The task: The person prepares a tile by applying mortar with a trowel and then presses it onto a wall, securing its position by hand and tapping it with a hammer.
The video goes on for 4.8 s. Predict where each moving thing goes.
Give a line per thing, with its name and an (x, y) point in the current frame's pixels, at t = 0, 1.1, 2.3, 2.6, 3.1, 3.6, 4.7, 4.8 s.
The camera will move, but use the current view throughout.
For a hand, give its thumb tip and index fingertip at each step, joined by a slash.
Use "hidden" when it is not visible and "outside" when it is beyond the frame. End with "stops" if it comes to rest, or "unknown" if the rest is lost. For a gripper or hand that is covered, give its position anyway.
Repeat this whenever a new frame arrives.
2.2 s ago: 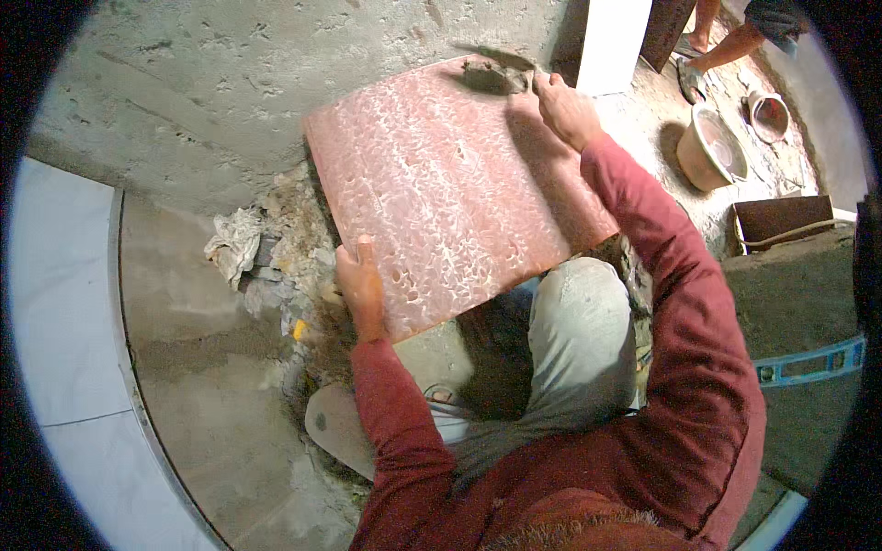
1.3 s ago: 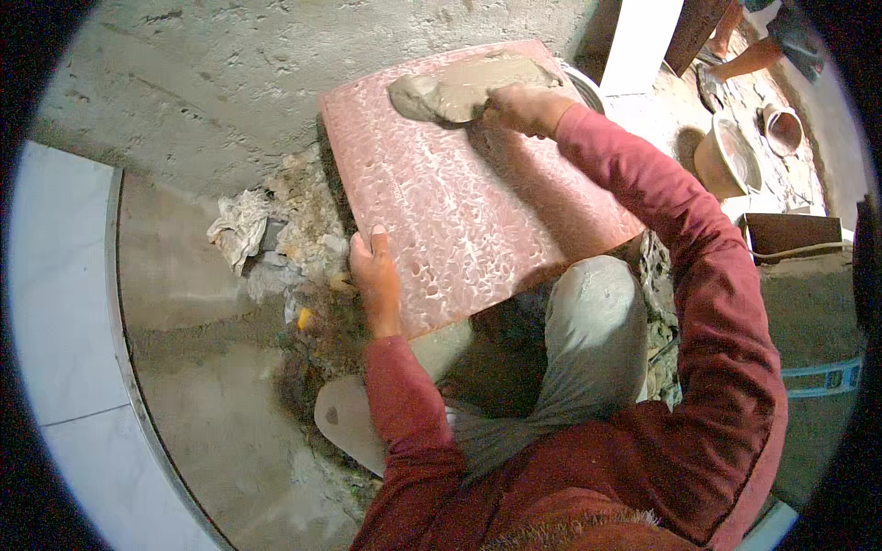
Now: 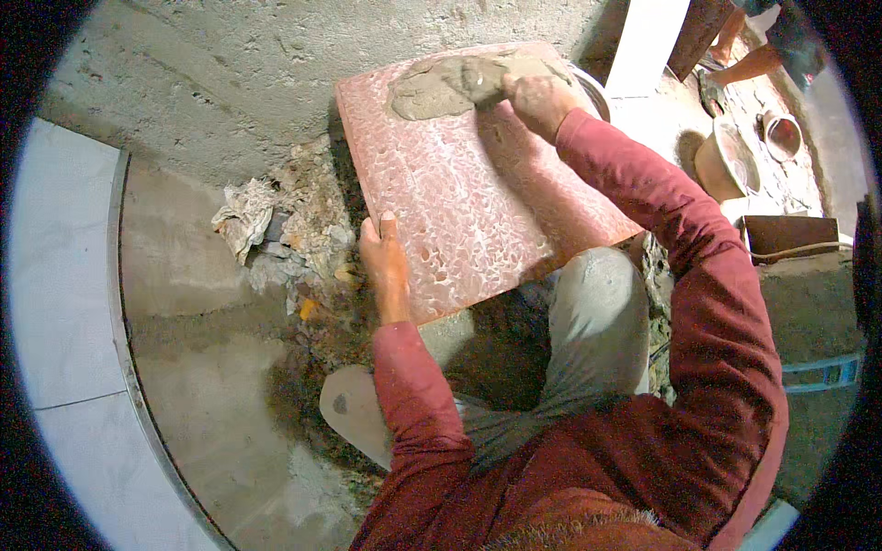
large square tile with reddish back: (475, 174) (468, 176) (463, 180) (464, 179) (465, 177) (482, 169) (485, 168) (496, 172)
metal trowel with yellowish handle: (488, 85) (457, 93) (379, 115) (382, 110) (411, 121) (530, 73) (693, 206) (710, 224)
right hand: (517, 93)/(516, 86) (476, 94)/(478, 110) (427, 123)/(418, 107) (429, 114)/(421, 99) (462, 123)/(454, 108) (554, 82)/(557, 76) (719, 251)/(725, 229) (731, 266)/(738, 242)

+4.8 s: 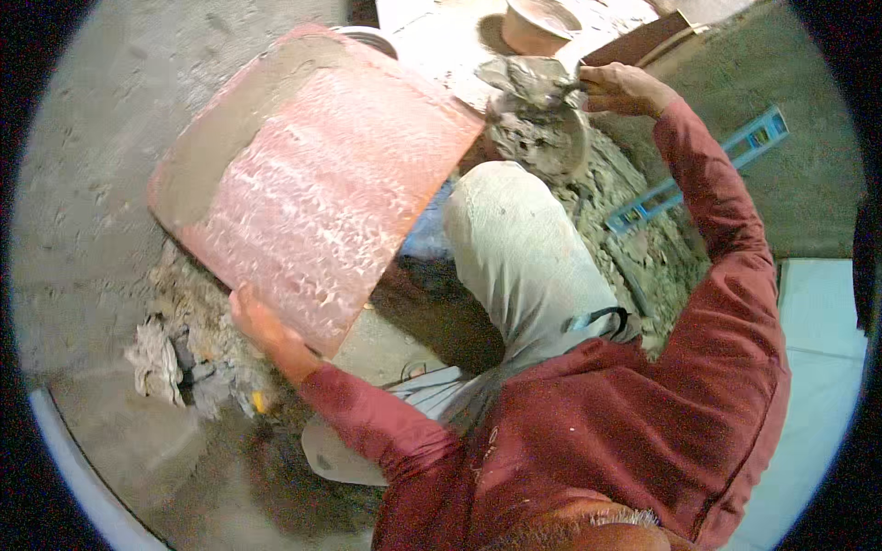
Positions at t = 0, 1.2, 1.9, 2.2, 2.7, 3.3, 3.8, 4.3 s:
large square tile with reddish back: (311, 171) (309, 172) (309, 173) (312, 169) (304, 181) (299, 186) (288, 189) (288, 196)
metal trowel with yellowish handle: (540, 83) (541, 151) (427, 64) (399, 59) (378, 119) (383, 103) (295, 198) (326, 138)
left hand: (244, 282)/(245, 277) (237, 306)/(230, 302) (245, 291)/(242, 284) (249, 283)/(243, 276) (245, 292)/(241, 284) (244, 296)/(241, 288) (245, 292)/(240, 283) (242, 299)/(237, 290)
right hand: (585, 106)/(579, 82) (569, 167)/(564, 169) (467, 100)/(468, 85) (437, 85)/(435, 71) (413, 121)/(418, 133) (429, 91)/(430, 103) (339, 188)/(336, 182) (364, 142)/(371, 143)

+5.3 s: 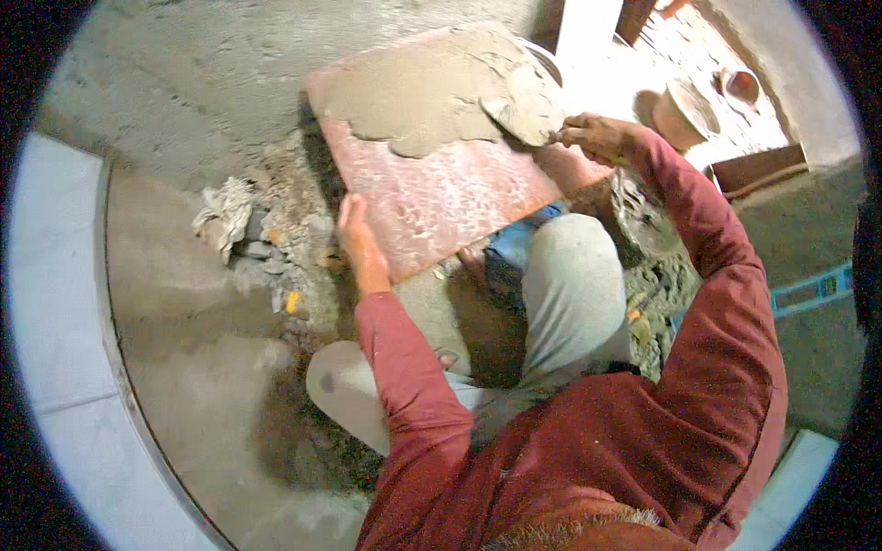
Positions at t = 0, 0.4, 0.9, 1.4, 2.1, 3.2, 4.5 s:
large square tile with reddish back: (444, 141) (452, 141) (445, 144) (448, 141) (443, 143) (442, 153) (423, 138)
metal trowel with yellowish handle: (532, 124) (679, 182) (648, 205) (639, 223) (655, 199) (595, 165) (457, 143)
left hand: (356, 198)/(353, 190) (350, 202)/(347, 198) (336, 210)/(335, 205) (347, 212)/(334, 203) (342, 211)/(345, 203) (354, 223)/(372, 209) (342, 233)/(368, 203)
right hand: (563, 135)/(562, 140) (714, 198)/(718, 189) (667, 226)/(670, 216) (653, 236)/(654, 239) (675, 229)/(672, 231) (618, 181)/(613, 201) (499, 128)/(501, 114)

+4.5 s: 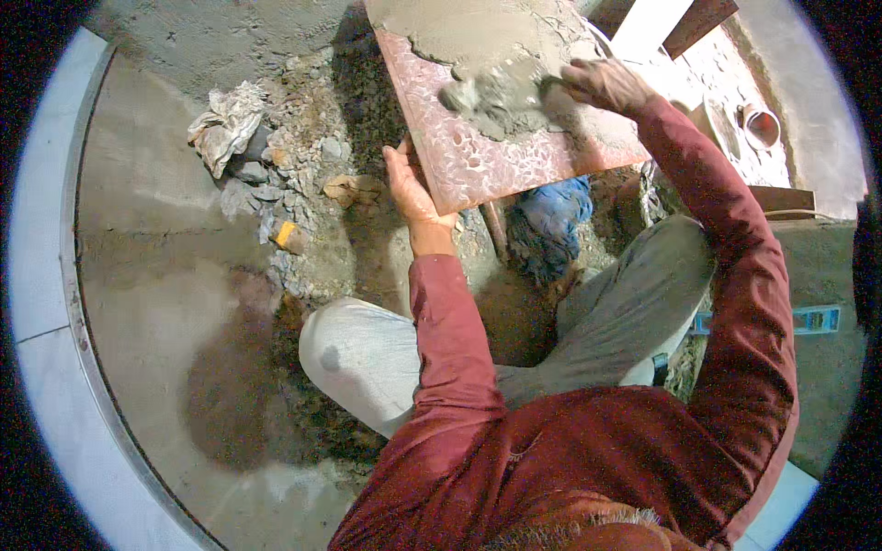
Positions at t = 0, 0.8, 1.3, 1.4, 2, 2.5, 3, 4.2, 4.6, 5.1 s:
large square tile with reddish back: (499, 72) (501, 84) (496, 86) (507, 86) (513, 95) (501, 90) stops
metal trowel with yellowish handle: (521, 90) (506, 157) (544, 246) (592, 198) (538, 167) (588, 225) (662, 193) (670, 212) (637, 135) (644, 156)
left hand: (382, 148)/(416, 124) (403, 138)/(424, 120) (409, 136)/(418, 115) (410, 132)/(426, 114) (427, 136)/(423, 116) (405, 163)/(383, 141) (374, 143)/(391, 133) (384, 150)/(387, 141) (379, 147)/(397, 136) (384, 145)/(400, 132)
right hand: (569, 88)/(574, 76) (536, 203)/(541, 209) (594, 279)/(599, 268) (647, 234)/(645, 228) (552, 216)/(563, 202) (600, 277)/(607, 258) (683, 213)/(685, 205) (692, 236)/(687, 244) (668, 182)/(673, 164) (670, 179)/(659, 194)

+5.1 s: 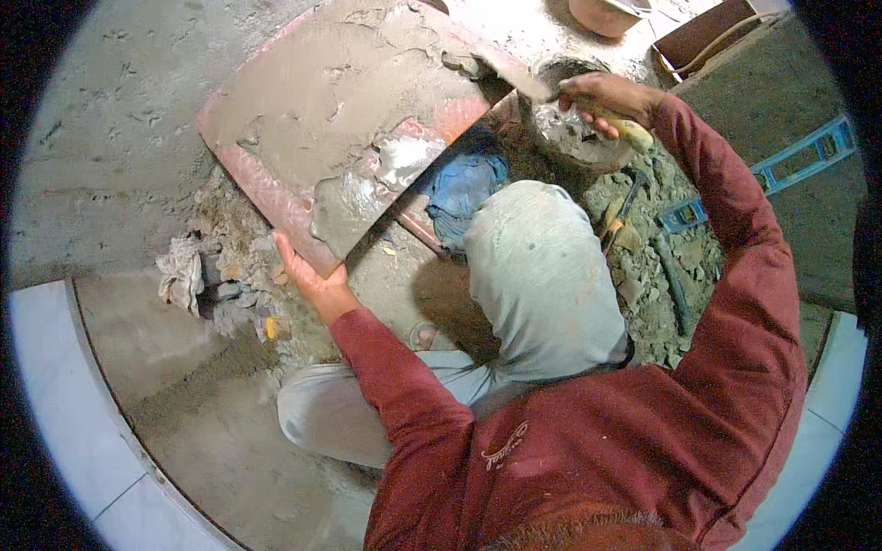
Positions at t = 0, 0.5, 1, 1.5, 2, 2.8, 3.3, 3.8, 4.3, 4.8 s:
large square tile with reddish back: (347, 107) (344, 113) (341, 116) (344, 118) (349, 118) (337, 124) (326, 123) (331, 134) (322, 124) (323, 125)
metal trowel with yellowish handle: (524, 80) (419, 161) (522, 69) (519, 98) (433, 148) (356, 191) (368, 151) (269, 104) (312, 156) (350, 160)
left hand: (275, 235)/(290, 209) (272, 236)/(288, 212) (277, 232)/(292, 207) (276, 235)/(292, 210) (275, 236)/(292, 208) (278, 261)/(278, 227) (281, 252)/(282, 222) stops
right hand: (566, 87)/(567, 109) (476, 171)/(459, 143) (559, 85)/(558, 69) (559, 90)/(579, 111) (487, 155)/(480, 139) (394, 183)/(422, 190) (421, 105)/(404, 97) (289, 90)/(314, 92) (339, 137)/(369, 135) (402, 112)/(391, 101)

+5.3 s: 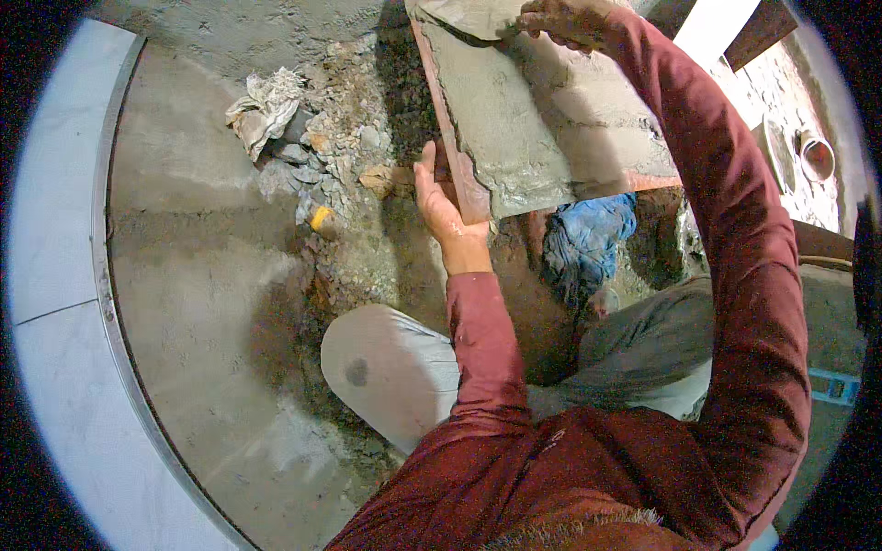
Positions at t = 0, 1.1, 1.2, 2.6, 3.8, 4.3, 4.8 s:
large square tile with reddish back: (540, 94) (547, 92) (547, 90) (580, 101) (579, 89) (579, 87) (571, 76)
metal trowel with yellowish handle: (485, 18) (628, 127) (625, 134) (659, 251) (702, 265) (713, 278) (697, 30)
left hand: (418, 167)/(431, 144) (419, 155)/(434, 133) (420, 154)/(435, 131) (455, 152)/(450, 131) (439, 148)/(450, 131) (440, 149)/(443, 143) (435, 156)/(434, 146)
right hand: (529, 31)/(540, 44) (654, 164)/(654, 152) (653, 168)/(653, 157) (678, 293)/(683, 292) (718, 296)/(717, 292) (738, 291)/(733, 302) (696, 81)/(704, 71)

